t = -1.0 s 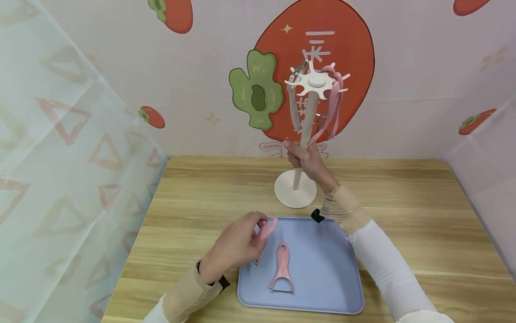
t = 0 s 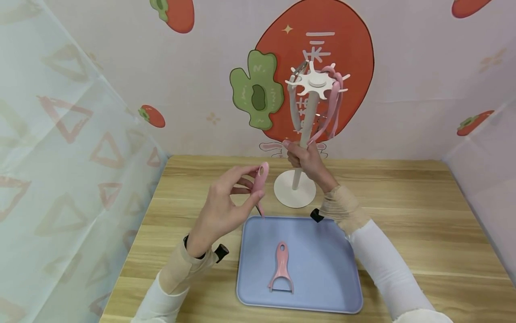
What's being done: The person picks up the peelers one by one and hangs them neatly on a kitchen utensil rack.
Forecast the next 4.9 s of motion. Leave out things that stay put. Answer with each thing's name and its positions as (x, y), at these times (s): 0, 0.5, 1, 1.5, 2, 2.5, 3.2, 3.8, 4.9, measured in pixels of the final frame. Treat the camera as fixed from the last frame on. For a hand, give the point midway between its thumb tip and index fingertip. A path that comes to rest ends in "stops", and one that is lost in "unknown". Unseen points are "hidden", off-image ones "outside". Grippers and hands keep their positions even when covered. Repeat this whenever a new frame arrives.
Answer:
pink peeler: (259, 186) (258, 162) (257, 150) (259, 132) (262, 120) (270, 107) (281, 105) (284, 108) (292, 106)
left hand: (259, 181) (255, 158) (255, 143) (256, 126) (257, 116) (265, 105) (277, 102) (280, 104) (288, 105)

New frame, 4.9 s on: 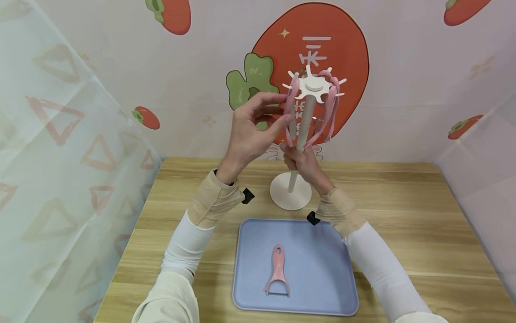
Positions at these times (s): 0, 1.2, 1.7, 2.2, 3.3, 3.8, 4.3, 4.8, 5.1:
pink peeler: (278, 269) (278, 269) (278, 269) (278, 269) (278, 269) (279, 270) (280, 267) (281, 264) (284, 259)
left hand: (285, 108) (275, 114) (267, 137) (273, 181) (277, 254) (277, 262) (276, 265) (273, 269) (276, 263)

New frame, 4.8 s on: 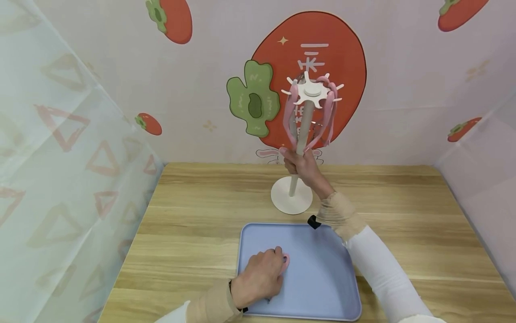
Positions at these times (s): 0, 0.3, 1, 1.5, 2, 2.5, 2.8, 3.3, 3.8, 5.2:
pink peeler: (282, 267) (285, 263) (286, 246) (285, 231) (286, 204) (282, 175) (282, 165) (286, 144) (293, 127) (301, 123)
left hand: (274, 273) (277, 266) (280, 249) (284, 229) (285, 203) (283, 171) (283, 160) (285, 138) (291, 121) (297, 116)

